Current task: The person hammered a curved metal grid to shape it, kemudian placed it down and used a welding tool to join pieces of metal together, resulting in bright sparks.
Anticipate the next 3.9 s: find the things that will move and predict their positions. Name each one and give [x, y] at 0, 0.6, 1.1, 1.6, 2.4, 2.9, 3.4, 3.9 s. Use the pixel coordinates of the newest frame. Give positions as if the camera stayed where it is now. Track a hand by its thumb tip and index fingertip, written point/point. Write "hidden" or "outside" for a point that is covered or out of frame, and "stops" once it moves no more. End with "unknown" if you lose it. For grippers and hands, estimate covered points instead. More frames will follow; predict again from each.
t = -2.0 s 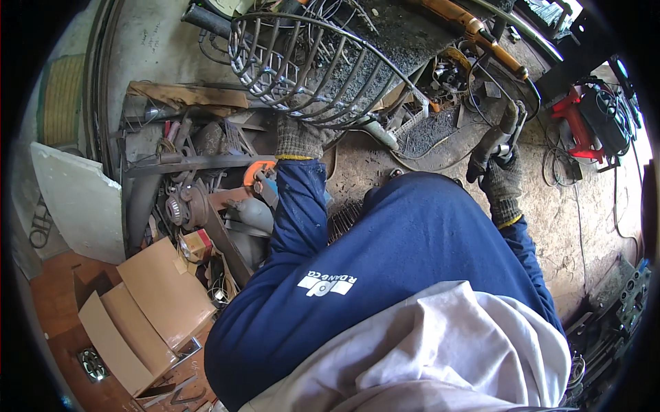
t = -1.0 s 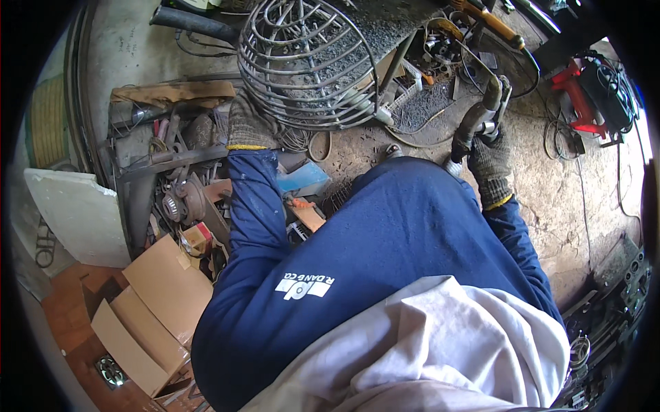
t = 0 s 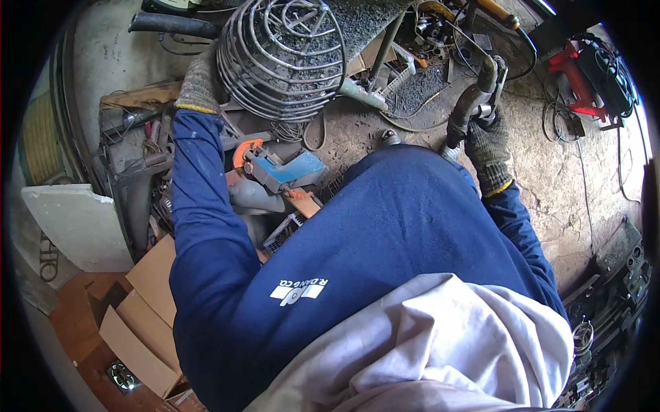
curved metal wire cage: [282, 59] [286, 52] [288, 50] [312, 57] [292, 23] [311, 29] [286, 38] [294, 84]
short thin metal rod: hidden hidden [196, 23] [230, 39] hidden hidden hidden hidden
left hand: [219, 43]/[240, 48] [221, 17]/[228, 29] [212, 30]/[215, 42] [251, 49]/[250, 56] [222, 5]/[214, 7] outside [213, 19]/[202, 17] [230, 100]/[227, 103]

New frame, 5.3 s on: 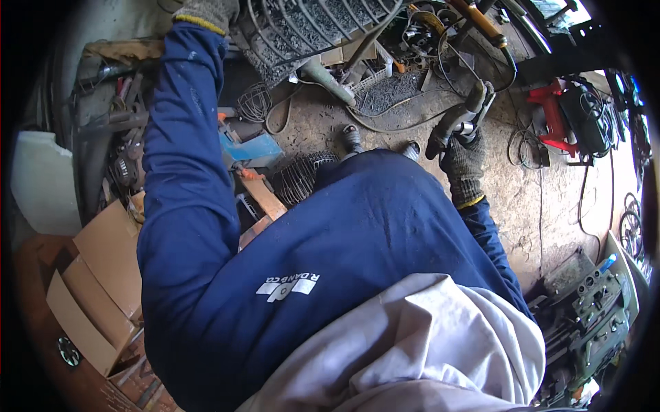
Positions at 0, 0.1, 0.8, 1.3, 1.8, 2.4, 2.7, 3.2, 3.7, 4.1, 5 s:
curved metal wire cage: [315, 21] [309, 17] [304, 32] hidden hidden hidden hidden [342, 34] stops
welding electrode holder: [462, 115] [465, 120] [462, 117] [459, 119] [459, 134] [453, 144] [451, 139] [420, 121] [412, 117] [406, 114] [402, 113]
left hand: outside outside outside [278, 98]/[272, 82] [342, 71]/[342, 47] [344, 73]/[345, 53] [346, 74]/[347, 54] [343, 75]/[347, 54] [346, 78]/[350, 56] [344, 77]/[346, 57] [340, 79]/[337, 62]
right hand: [446, 128]/[453, 116] [450, 132]/[455, 121] [447, 130]/[452, 120] [447, 135]/[452, 123] [444, 146]/[453, 137] [436, 152]/[448, 138] [429, 149]/[444, 130] [404, 140]/[417, 113] [400, 133]/[414, 110] [396, 131]/[408, 108] [391, 131]/[404, 106]

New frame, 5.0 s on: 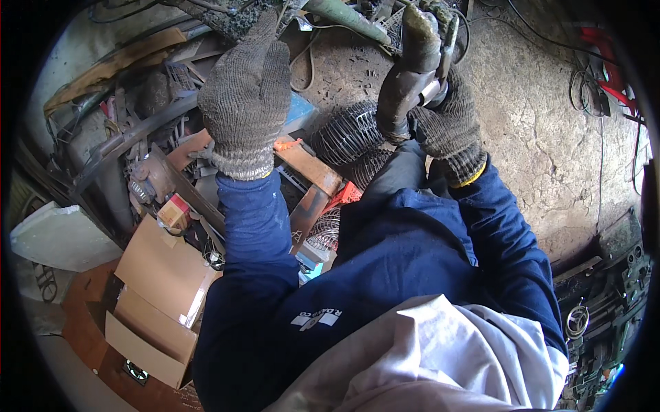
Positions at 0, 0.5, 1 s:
welding electrode holder: [412, 72] [415, 70] [431, 73]
left hand: [284, 53]/[270, 30] [279, 56]/[269, 36] [305, 47]/[289, 18]

